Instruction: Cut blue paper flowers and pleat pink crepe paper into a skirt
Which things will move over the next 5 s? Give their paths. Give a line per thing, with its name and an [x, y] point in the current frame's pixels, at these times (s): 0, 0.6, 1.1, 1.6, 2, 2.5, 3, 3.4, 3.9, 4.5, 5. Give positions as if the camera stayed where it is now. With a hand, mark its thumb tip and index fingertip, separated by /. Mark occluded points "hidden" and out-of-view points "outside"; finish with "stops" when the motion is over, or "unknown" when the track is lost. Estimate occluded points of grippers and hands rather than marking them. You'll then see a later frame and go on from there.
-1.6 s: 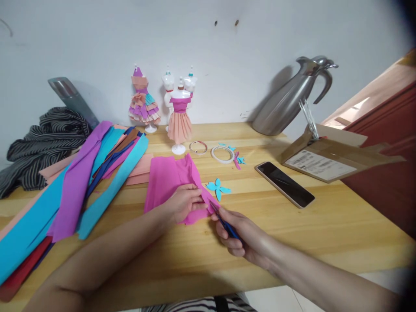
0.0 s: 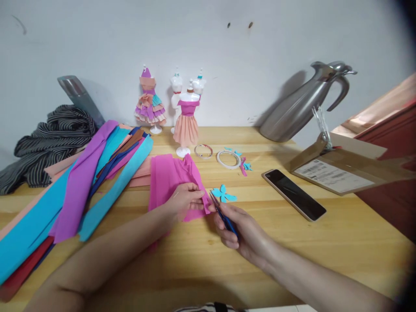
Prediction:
blue thread snips: [225, 218] [223, 220] [222, 215] [219, 215] [221, 212] [223, 213] [220, 209] [220, 208] [219, 210] stops
left hand: [210, 191]/[202, 192] [211, 193]/[202, 194] [211, 197]/[206, 194] [211, 198]/[206, 194] [211, 199]/[207, 195] [210, 200]/[207, 193] [210, 199]/[207, 195] [213, 198]/[203, 199] [211, 200]/[203, 202] stops
right hand: [216, 205]/[213, 213] [214, 205]/[211, 213] [212, 200]/[212, 210] [210, 202]/[211, 209] [213, 200]/[210, 210] [214, 197]/[218, 218] [213, 195]/[214, 209] [212, 194]/[213, 209] [212, 195]/[215, 212] stops

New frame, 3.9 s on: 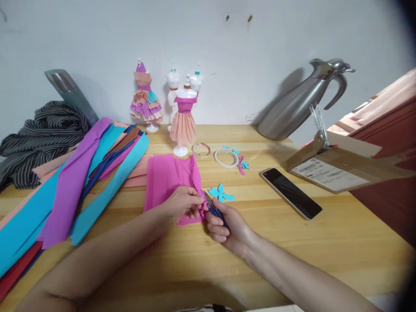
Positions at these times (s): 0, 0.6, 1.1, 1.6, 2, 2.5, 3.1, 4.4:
blue thread snips: [216, 211] [214, 212] [214, 213] [217, 213] [216, 209] [217, 216] [218, 218] [222, 219]
right hand: [208, 195]/[212, 213] [208, 197]/[209, 212] [208, 198]/[209, 212] [212, 201]/[211, 212] [209, 194]/[208, 209] [211, 201]/[209, 214] [211, 202]/[210, 217] [215, 202]/[214, 218]

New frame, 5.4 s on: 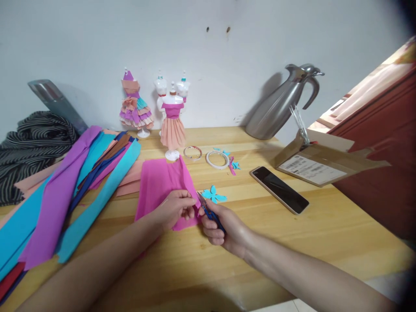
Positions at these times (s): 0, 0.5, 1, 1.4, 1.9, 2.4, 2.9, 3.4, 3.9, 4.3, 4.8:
pink crepe sheet: [165, 190] [164, 192] [163, 192] [163, 192] [163, 192] [164, 193] [168, 205] [165, 203] stops
blue thread snips: [211, 215] [207, 207] [206, 207] [206, 208] [206, 206] [211, 205] [208, 200] [201, 199] [206, 199] [205, 196] [206, 200]
left hand: [200, 202]/[195, 205] [201, 202]/[196, 205] [201, 202]/[197, 206] [200, 202]/[197, 207] [202, 203]/[197, 205] [196, 195]/[196, 199] [195, 184]/[193, 188] [187, 183]/[186, 186] [190, 183]/[186, 185] [188, 184]/[188, 186] [188, 183]/[185, 184]
right hand: [203, 199]/[202, 213] [203, 195]/[199, 209] [201, 196]/[202, 210] [202, 198]/[203, 210] [202, 194]/[201, 208] [207, 194]/[203, 207] [205, 191]/[201, 203] [196, 192]/[192, 200] [198, 190]/[196, 199] [198, 187]/[197, 195] [196, 190]/[195, 200]

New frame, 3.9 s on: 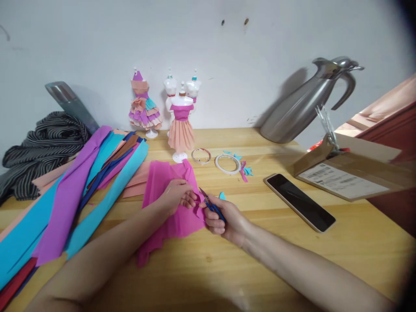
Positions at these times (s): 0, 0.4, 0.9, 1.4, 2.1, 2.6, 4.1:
blue thread snips: [213, 207] [212, 203] [214, 208] [215, 216] [222, 233] [218, 205] [210, 203]
right hand: [205, 196]/[203, 206] [205, 193]/[204, 203] [203, 196]/[202, 208] [200, 209]/[205, 217] [213, 231]/[222, 236] [206, 194]/[207, 208] [201, 190]/[204, 202]

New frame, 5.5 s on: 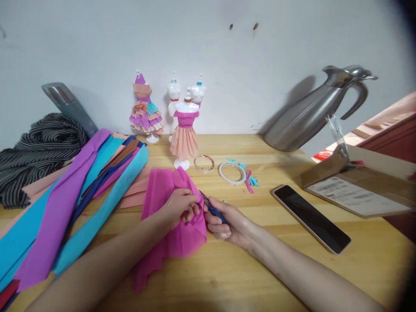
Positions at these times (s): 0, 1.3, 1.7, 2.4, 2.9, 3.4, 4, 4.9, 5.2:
right hand: [205, 196]/[208, 210] [208, 201]/[210, 215] [208, 203]/[209, 214] [210, 190]/[219, 212] [210, 200]/[215, 217] [209, 198]/[213, 211] stops

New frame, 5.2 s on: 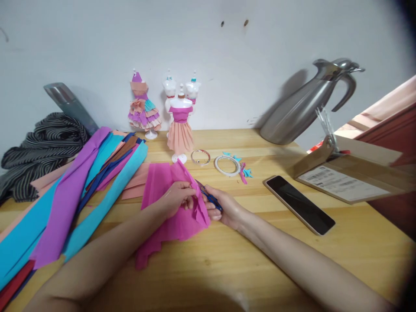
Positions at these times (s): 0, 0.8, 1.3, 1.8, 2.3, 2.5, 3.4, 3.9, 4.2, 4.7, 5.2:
left hand: [197, 192]/[197, 196] [198, 191]/[195, 195] [199, 186]/[195, 193] [201, 189]/[197, 199] [198, 179]/[199, 190] [199, 180]/[196, 186] [198, 185]/[196, 184] stops

